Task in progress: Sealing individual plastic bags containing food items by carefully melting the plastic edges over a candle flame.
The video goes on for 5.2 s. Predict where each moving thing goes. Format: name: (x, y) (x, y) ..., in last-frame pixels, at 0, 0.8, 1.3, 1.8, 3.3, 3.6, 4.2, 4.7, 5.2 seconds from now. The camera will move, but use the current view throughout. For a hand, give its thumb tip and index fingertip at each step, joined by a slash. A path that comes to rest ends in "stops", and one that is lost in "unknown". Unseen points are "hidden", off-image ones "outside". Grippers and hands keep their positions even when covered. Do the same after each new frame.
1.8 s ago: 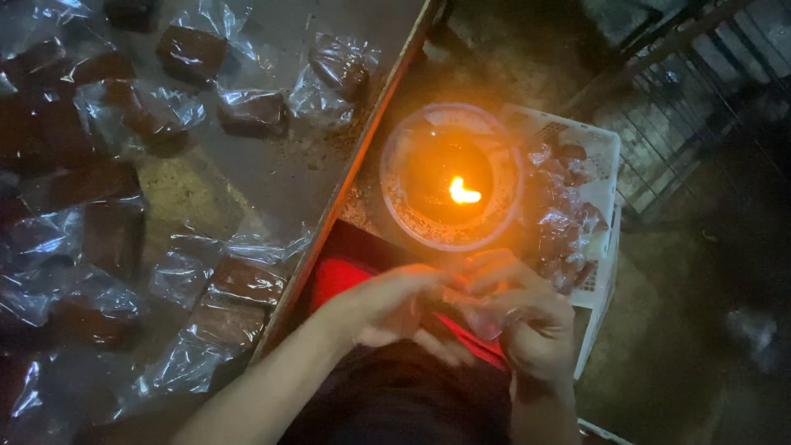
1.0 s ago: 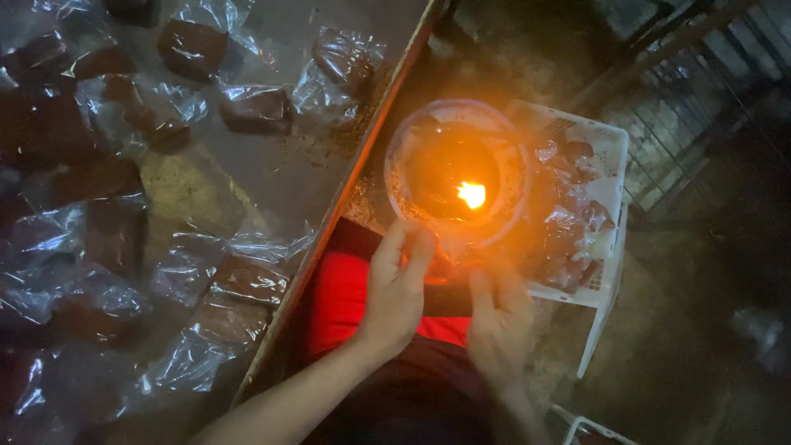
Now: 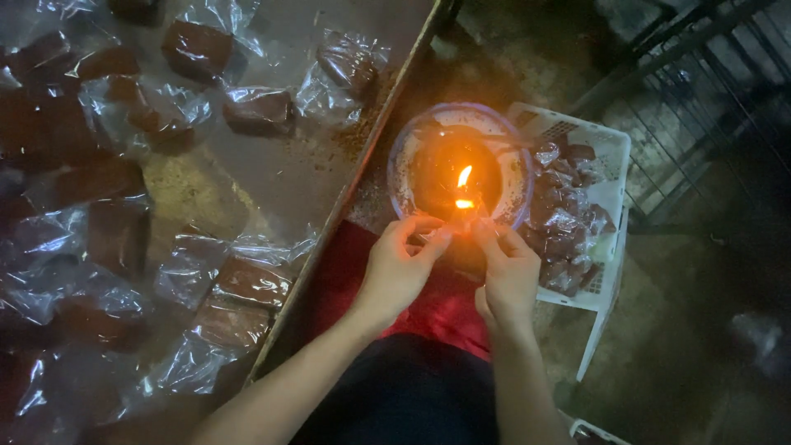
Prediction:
brown food block in clear plastic bag: (460, 251) (460, 263) (482, 280) hidden hidden hidden hidden hidden hidden
brown food block in clear plastic bag: (260, 112) (260, 112) (260, 112) (252, 109) (476, 288) (463, 280) (460, 244) (460, 255) (463, 266)
left hand: (448, 231)/(439, 225) (455, 256)/(441, 249) (409, 214)/(421, 193) (271, 115)/(249, 82) (462, 235)/(464, 251) (448, 233)/(448, 248) (449, 221)/(440, 218) (462, 240)/(455, 244) (467, 269)/(447, 262)
right hand: (472, 210)/(471, 226) (460, 250)/(480, 269) (486, 290)/(490, 267) (556, 276)/(571, 269) (501, 267)/(534, 242) (448, 281)/(444, 279) (475, 219)/(481, 212) (477, 237)/(483, 237) (474, 255)/(492, 276)

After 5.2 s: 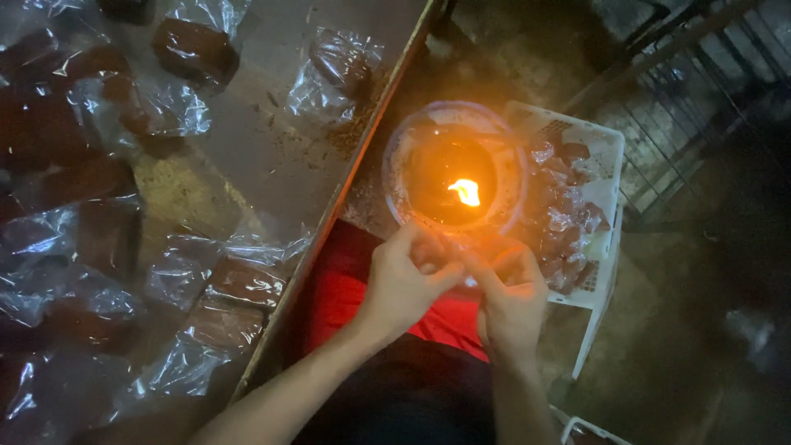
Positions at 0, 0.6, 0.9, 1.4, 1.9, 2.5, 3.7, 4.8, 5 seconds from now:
brown food block in clear plastic bag: (341, 66) (341, 66) (304, 87) (430, 273) (431, 302) (431, 295) (479, 281) (454, 291) (446, 285)
left hand: (462, 267)/(442, 261) (301, 129)/(336, 73) (300, 66)/(306, 70) (441, 227)/(434, 257) (442, 239)/(446, 258) (430, 230)/(433, 255) (474, 279)/(479, 262) (441, 241)/(444, 258) (427, 237)/(433, 250)
right hand: (468, 253)/(486, 274) (570, 289)/(588, 280) (548, 280)/(554, 274) (441, 275)/(445, 278) (456, 261)/(444, 262) (461, 266)/(451, 260) (549, 273)/(522, 220) (481, 268)/(501, 257) (471, 272)/(458, 254)

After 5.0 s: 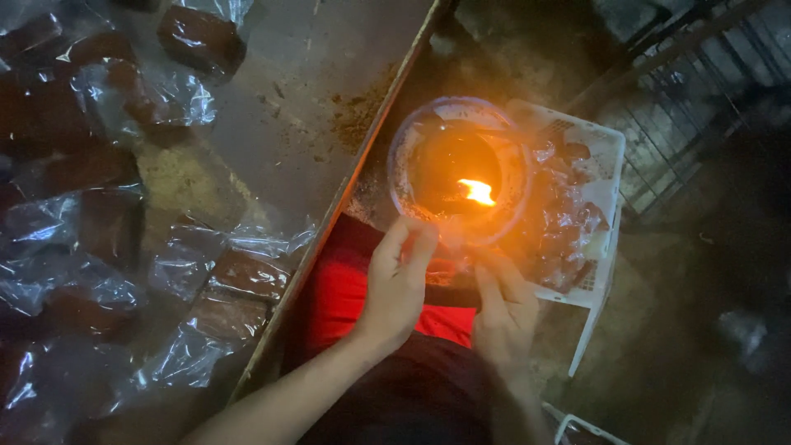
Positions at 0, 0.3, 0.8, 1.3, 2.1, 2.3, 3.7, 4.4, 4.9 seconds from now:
brown food block in clear plastic bag: (450, 279) (445, 273) (446, 247) (456, 249) (450, 258) (453, 259) hidden hidden hidden
brown food block in clear plastic bag: (162, 106) (162, 106) (162, 106) (162, 106) (162, 106) (162, 106) (262, 159) (443, 297) (454, 285)
left hand: (432, 230)/(439, 243) (435, 239)/(439, 250) (412, 203)/(418, 210) (455, 240)/(440, 225) (454, 242)/(427, 234) (451, 260)/(434, 227) (206, 102)/(205, 109) (451, 257)/(456, 269) (448, 267)/(458, 278)
right hand: (476, 267)/(463, 249) (444, 271)/(439, 274) (471, 212)/(472, 221) (471, 215)/(475, 230) (454, 246)/(474, 242) (449, 241)/(489, 224) (499, 280)/(498, 267) (456, 258)/(454, 271) (485, 250)/(474, 253)

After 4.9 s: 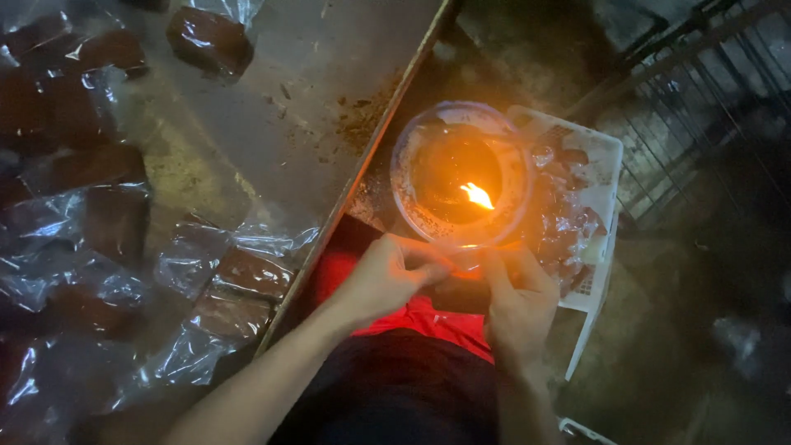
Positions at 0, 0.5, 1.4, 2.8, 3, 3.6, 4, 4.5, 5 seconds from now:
brown food block in clear plastic bag: (455, 287) (459, 291) (456, 263) (456, 246) (456, 245) (461, 258) (456, 261) hidden hidden
brown food block in clear plastic bag: (255, 272) (255, 272) (255, 272) (255, 272) (255, 272) (255, 272) (255, 272) (255, 250) (417, 268)
left hand: (449, 269)/(458, 280) (439, 273)/(426, 280) (473, 267)/(456, 244) (447, 237)/(435, 219) (453, 240)/(435, 213) (459, 253)/(449, 258) (448, 242)/(438, 224) (266, 222)/(261, 227) (408, 211)/(415, 216)
right hand: (486, 252)/(475, 255) (478, 261)/(467, 258) (470, 251)/(487, 238) (468, 213)/(466, 229) (468, 211)/(466, 228) (463, 244)/(470, 268) (456, 269)/(482, 247) (544, 274)/(564, 264) (450, 262)/(485, 209)

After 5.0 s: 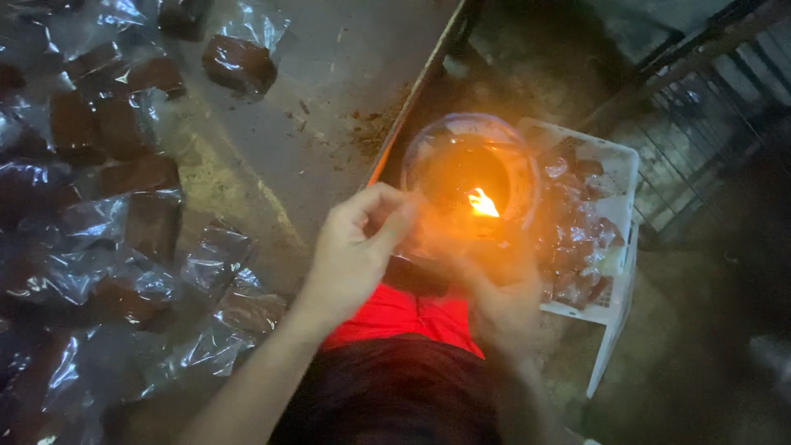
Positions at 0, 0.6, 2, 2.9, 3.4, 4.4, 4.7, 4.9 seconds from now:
brown food block in clear plastic bag: (423, 262) (461, 257) (474, 261) hidden hidden hidden hidden hidden
brown food block in clear plastic bag: (216, 260) (216, 260) (216, 260) (229, 224) (237, 201) (469, 266) (464, 270) (450, 269)
left hand: (415, 209)/(421, 215) (449, 196)/(458, 196) (475, 243)/(467, 235) (296, 215)/(287, 176) (279, 211)/(256, 174) (464, 247)/(457, 243) (449, 231)/(450, 250) (427, 217)/(429, 244)
right hand: (455, 258)/(490, 209) (453, 251)/(462, 234) (490, 234)/(492, 250) (599, 275)/(619, 270) (546, 263)/(564, 245) (491, 254)/(521, 225) (497, 255)/(521, 247) (459, 264)/(462, 248)

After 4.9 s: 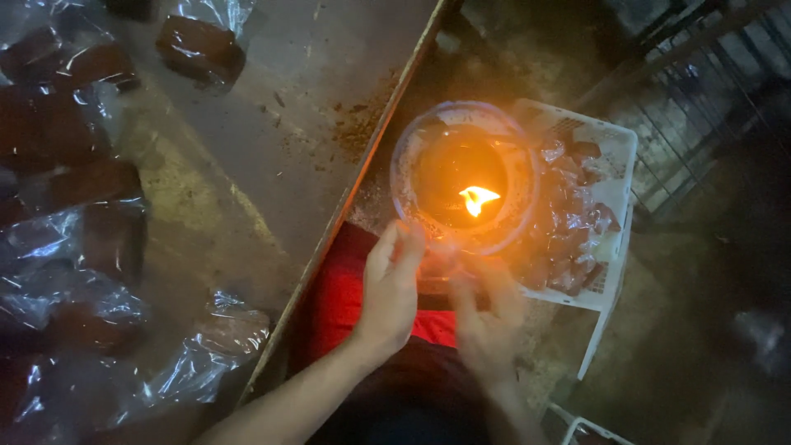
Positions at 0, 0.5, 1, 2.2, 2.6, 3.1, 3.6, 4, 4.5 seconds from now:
brown food block in clear plastic bag: (442, 279) (447, 255) (459, 246) hidden hidden hidden hidden hidden hidden
brown food block in clear plastic bag: (200, 49) (200, 49) (200, 49) (200, 49) (211, 58) (444, 268) (467, 281) (453, 268) (450, 251)
left hand: (417, 227)/(419, 256) (420, 208)/(422, 227) (456, 241)/(445, 233) (255, 67)/(244, 57) (245, 73)/(206, 57) (448, 250)/(443, 256) (459, 228)/(462, 236) (434, 235)/(439, 242) (412, 197)/(418, 203)
right hand: (453, 275)/(455, 257) (468, 228)/(464, 233) (478, 211)/(476, 231) (578, 281)/(603, 273) (535, 284)/(537, 278) (462, 270)/(468, 243) (498, 260)/(531, 249) (449, 267)/(449, 256) (466, 231)/(491, 224)

